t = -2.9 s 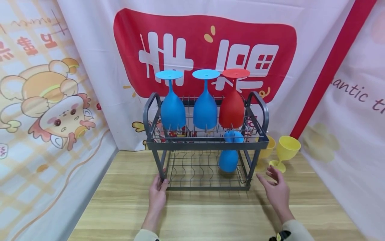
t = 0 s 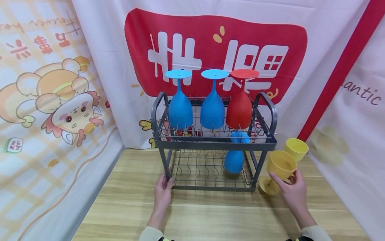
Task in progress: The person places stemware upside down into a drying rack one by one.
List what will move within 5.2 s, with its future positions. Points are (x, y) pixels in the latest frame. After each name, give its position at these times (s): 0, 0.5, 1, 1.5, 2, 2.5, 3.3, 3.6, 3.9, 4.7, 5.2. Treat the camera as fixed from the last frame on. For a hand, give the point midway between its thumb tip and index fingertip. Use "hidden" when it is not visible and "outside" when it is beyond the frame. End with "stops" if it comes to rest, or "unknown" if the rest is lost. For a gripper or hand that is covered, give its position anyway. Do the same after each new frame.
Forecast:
golden yellow plastic goblet: (279, 171) (275, 181) (249, 187) (235, 188) (228, 191) (228, 191) (223, 192) (223, 192) (222, 191) (215, 181) (210, 184)
left hand: (169, 173) (169, 173) (169, 173) (169, 173) (169, 174) (163, 177) (210, 193) (210, 193) (208, 192) (203, 188) (208, 192)
right hand: (276, 167) (271, 179) (246, 187) (226, 189) (216, 192) (217, 191) (213, 191) (212, 192) (213, 192) (221, 185) (212, 187)

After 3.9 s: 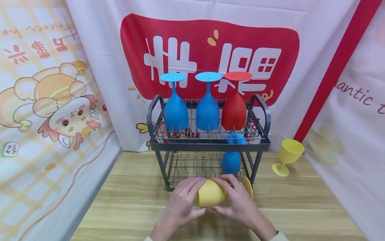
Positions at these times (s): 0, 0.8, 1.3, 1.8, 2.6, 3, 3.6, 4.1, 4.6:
golden yellow plastic goblet: (218, 192) (211, 182) (206, 185) (208, 187) (213, 185) (212, 183) (212, 166) (209, 159) (208, 159)
left hand: (204, 193) (199, 190) (204, 193) (205, 194) (163, 177) stops
right hand: (209, 193) (217, 186) (207, 188) (207, 190) (210, 189) (210, 186) (210, 167) (206, 161) (206, 159)

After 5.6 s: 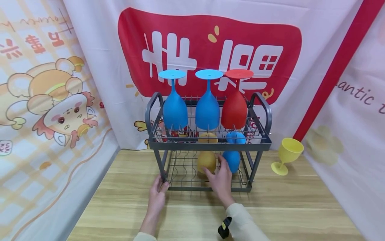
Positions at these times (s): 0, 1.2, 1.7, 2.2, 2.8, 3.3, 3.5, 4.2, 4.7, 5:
lemon yellow plastic goblet: (288, 154) (288, 154) (288, 154) (288, 154) (289, 154) (288, 154) (290, 156) (289, 165) (288, 173) (282, 182)
right hand: (208, 160) (271, 180) (285, 164) (290, 156) (286, 151) (287, 152) (288, 153) (287, 162) (284, 171) (278, 179)

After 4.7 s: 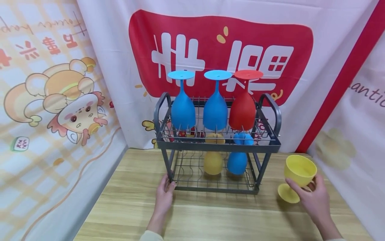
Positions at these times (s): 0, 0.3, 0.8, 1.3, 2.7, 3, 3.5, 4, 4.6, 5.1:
lemon yellow plastic goblet: (298, 175) (291, 185) (278, 188) (254, 187) (218, 187) (216, 188) (213, 189) (207, 181) (211, 181) (214, 181)
left hand: (170, 176) (170, 175) (170, 176) (170, 177) (198, 182) (209, 189) (204, 190) (201, 185) (204, 186) (190, 182)
right hand: (293, 174) (286, 182) (273, 186) (249, 186) (209, 187) (208, 188) (208, 189) (215, 188) (211, 183) (211, 181)

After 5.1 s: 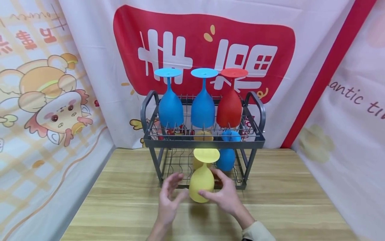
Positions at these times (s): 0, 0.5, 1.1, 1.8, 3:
lemon yellow plastic goblet: (203, 178) (201, 178) (198, 174) (179, 162) (178, 155)
left hand: (179, 180) (158, 174) stops
right hand: (199, 179) (198, 178) (194, 173) (176, 162) (177, 158)

